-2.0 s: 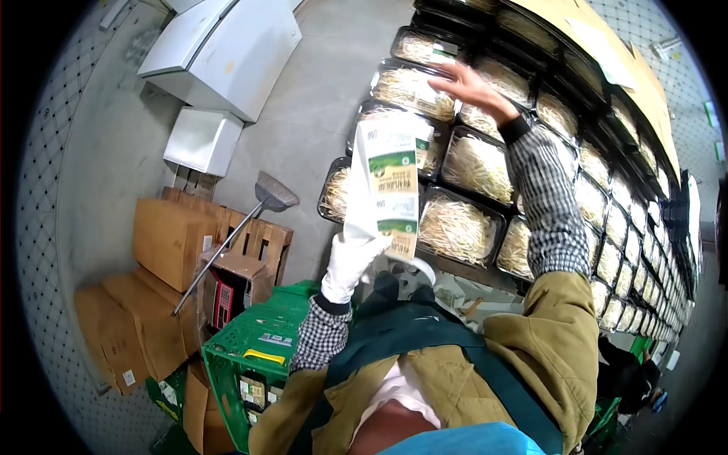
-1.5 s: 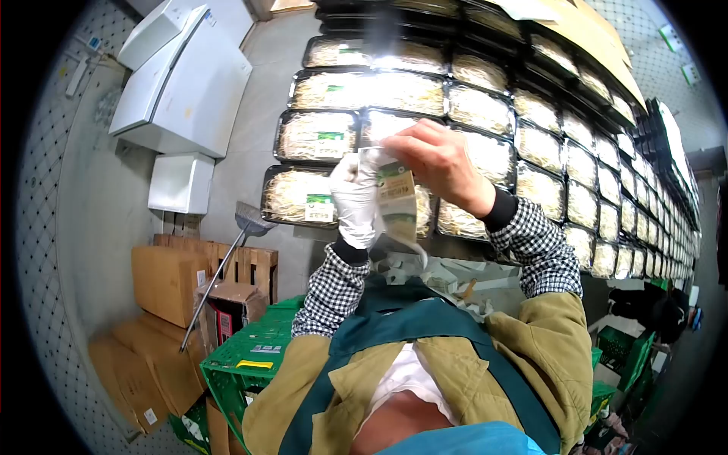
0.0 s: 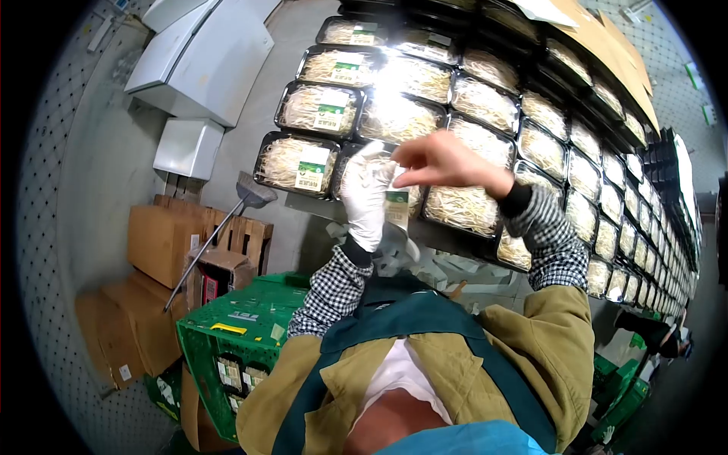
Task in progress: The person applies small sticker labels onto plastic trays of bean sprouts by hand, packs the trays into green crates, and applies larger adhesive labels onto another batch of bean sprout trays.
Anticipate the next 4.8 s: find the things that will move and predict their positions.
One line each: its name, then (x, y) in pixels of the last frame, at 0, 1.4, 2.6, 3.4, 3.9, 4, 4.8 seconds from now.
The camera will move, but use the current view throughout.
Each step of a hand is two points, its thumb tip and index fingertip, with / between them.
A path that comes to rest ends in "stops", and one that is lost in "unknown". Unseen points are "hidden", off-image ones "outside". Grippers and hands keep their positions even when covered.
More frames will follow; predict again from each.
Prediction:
strip of labels on white backing paper: (395, 199) (447, 215) (432, 282) (323, 414) (485, 384) (488, 378) (487, 304)
green and white adhesive label: hidden (464, 137) hidden hidden hidden hidden (420, 127)
green and white adhesive label: hidden (444, 198) (536, 231) (398, 189) stops
green and white adhesive label: hidden hidden hidden hidden (474, 353) (474, 345) (482, 211)
left hand: (392, 165)/(382, 149) (446, 244)/(444, 225) (411, 295)/(411, 282) (357, 371)/(361, 357) (480, 380)/(483, 368) (481, 369)/(480, 363) (486, 293)/(488, 278)
right hand: (402, 167)/(403, 154) (477, 118)/(473, 112) (539, 230)/(547, 213) (429, 334)/(430, 302) (491, 380)/(496, 380) (499, 371)/(505, 374) (512, 282)/(513, 267)

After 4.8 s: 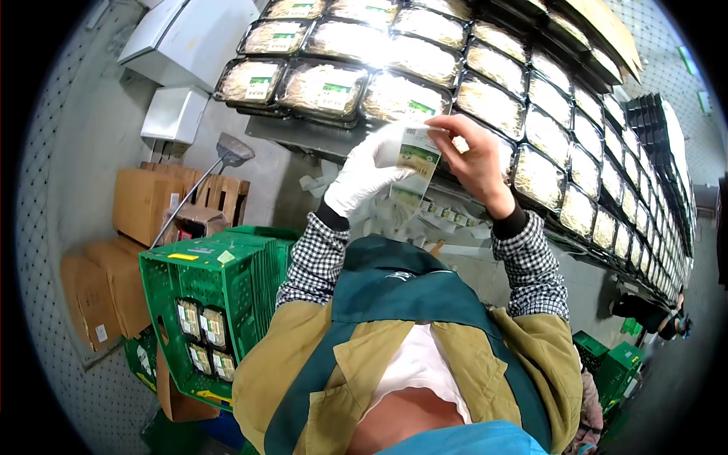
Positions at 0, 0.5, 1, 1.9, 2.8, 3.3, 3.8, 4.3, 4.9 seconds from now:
strip of labels on white backing paper: (412, 171) (438, 139) (454, 117) (458, 92) (473, 86) (536, 123) (531, 120) (540, 138) (544, 172)
green and white adhesive label: (417, 157) (458, 49) (437, 67) stops
green and white adhesive label: hidden (439, 132) (440, 114) (449, 32) stops
green and white adhesive label: hidden hidden hidden (441, 91) (462, 5) (462, 5) (462, 5) (462, 5) hidden
green and white adhesive label: hidden hidden hidden hidden (471, 72) (535, 31) (515, 45) stops
green and white adhesive label: hidden hidden hidden hidden hidden (540, 108) (527, 108) (519, 70) (511, 75)
green and white adhesive label: hidden hidden hidden hidden hidden hidden hidden (539, 125) (542, 168)
left hand: (409, 159)/(413, 145) (440, 164)/(440, 158) (455, 111)/(446, 92) (463, 89)/(448, 71) (477, 97)/(465, 89) (534, 124)/(527, 122) (534, 120)/(522, 102) (543, 155)/(534, 144) (539, 167)/(538, 142)
right hand: (435, 136)/(431, 115) (468, 39)/(468, 36) (466, 88)/(460, 75) (474, 53)/(463, 39) (488, 30)/(474, 20) (545, 29)/(543, 28) (543, 97)/(535, 83) (529, 62)/(529, 61) (555, 161)/(558, 149)

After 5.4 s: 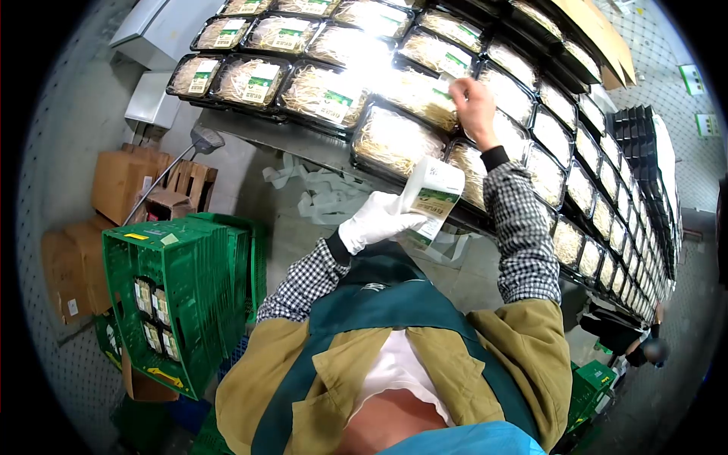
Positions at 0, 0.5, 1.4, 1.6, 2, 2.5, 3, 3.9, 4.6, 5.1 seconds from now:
strip of labels on white backing paper: (432, 199) (419, 203) (443, 242) (500, 285) (493, 273) (529, 258) (498, 220) (534, 188) (556, 195) (547, 191)
green and white adhesive label: (438, 193) (429, 193) (418, 153) stops
green and white adhesive label: hidden hidden (450, 236) (498, 271) (503, 191) (491, 189) stops
green and white adhesive label: hidden hidden hidden hidden (490, 259) (519, 237) (509, 142) hidden hidden (507, 144)
green and white adhesive label: hidden hidden hidden hidden hidden hidden (497, 209) (550, 107) (517, 105) (517, 105)
green and white adhesive label: hidden hidden hidden hidden hidden hidden hidden (540, 166) (557, 185) (528, 70)
left hand: (420, 220)/(424, 210) (422, 194)/(422, 188) (444, 242)/(443, 209) (504, 273)/(513, 258) (481, 286)/(482, 272) (524, 248)/(528, 237) (493, 236)/(493, 221) (533, 221)/(537, 203) (551, 167)/(548, 153) (549, 202)/(544, 194)
right hand: (452, 92)/(460, 83) (447, 199)/(448, 183) (473, 243)/(474, 229) (523, 271)/(527, 272) (522, 189)/(527, 179) (545, 252)/(550, 249) (526, 136)/(532, 132) (566, 106)/(564, 101) (571, 172)/(574, 163) (533, 66)/(538, 60)

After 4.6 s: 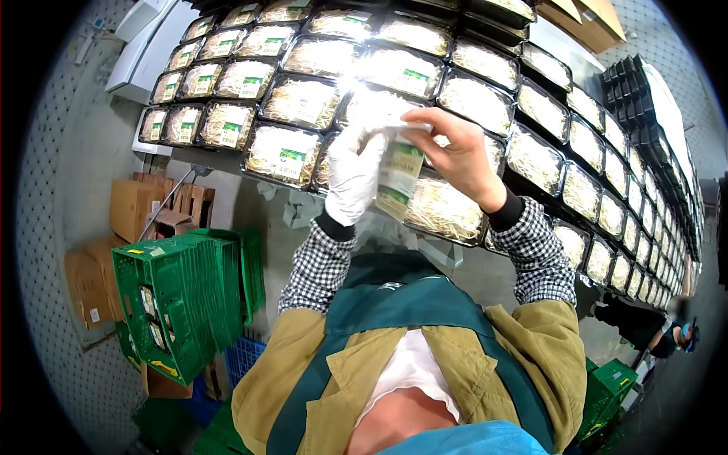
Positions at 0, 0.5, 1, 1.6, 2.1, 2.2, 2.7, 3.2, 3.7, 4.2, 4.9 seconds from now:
strip of labels on white backing paper: (398, 171) (420, 168) (442, 164) (468, 180) (495, 242) (498, 234) (472, 222) (518, 256) (448, 251) (485, 310) (470, 317)
green and white adhesive label: (404, 157) (429, 35) (432, 39) (432, 39) (432, 39) (432, 39) (432, 39) (432, 39) hidden hidden hidden
green and white adhesive label: hidden (429, 151) (453, 134) (502, 69) (504, 74) (504, 74) (504, 74) (504, 74) (504, 74) (504, 74) hidden
green and white adhesive label: hidden hidden hidden (463, 159) (488, 206) (515, 178) (493, 113) stops
green and white adhesive label: hidden hidden hidden hidden hidden hidden (461, 197) (529, 205) (477, 157) stops
green and white adhesive label: hidden hidden hidden hidden hidden hidden hidden hidden (450, 232) (499, 303) (462, 217)
left hand: (387, 136)/(386, 121) (420, 182)/(422, 173) (443, 128)/(439, 117) (467, 212)/(462, 202) (509, 204)/(506, 200) (508, 235)/(506, 221) (468, 254)/(466, 242) (521, 261)/(519, 248) (445, 278)/(447, 265) (486, 298)/(489, 286) (466, 319)/(471, 301)
right hand: (411, 134)/(408, 120) (432, 28)/(441, 20) (468, 116)/(465, 106) (496, 76)/(507, 58) (520, 198)/(525, 192) (549, 169)/(552, 162) (502, 144)/(500, 120) (570, 209)/(574, 206) (483, 203)/(486, 173) (529, 302)/(529, 304) (490, 314)/(493, 301)

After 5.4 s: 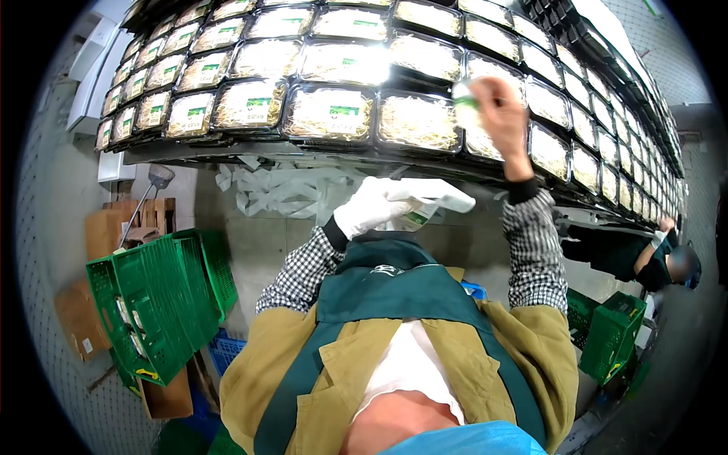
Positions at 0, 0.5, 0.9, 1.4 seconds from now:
strip of labels on white backing paper: (428, 199) (451, 164) (480, 142) (438, 103)
green and white adhesive label: (466, 105) (441, 124) (441, 124) hidden
green and white adhesive label: hidden (459, 159) (511, 52) (456, 47)
left hand: (408, 207)/(415, 193) (444, 160)/(438, 127) (469, 160)/(465, 145) (436, 120)/(433, 110)
right hand: (471, 97)/(476, 88) (476, 152)/(477, 138) (520, 45)/(519, 41) (467, 70)/(457, 52)

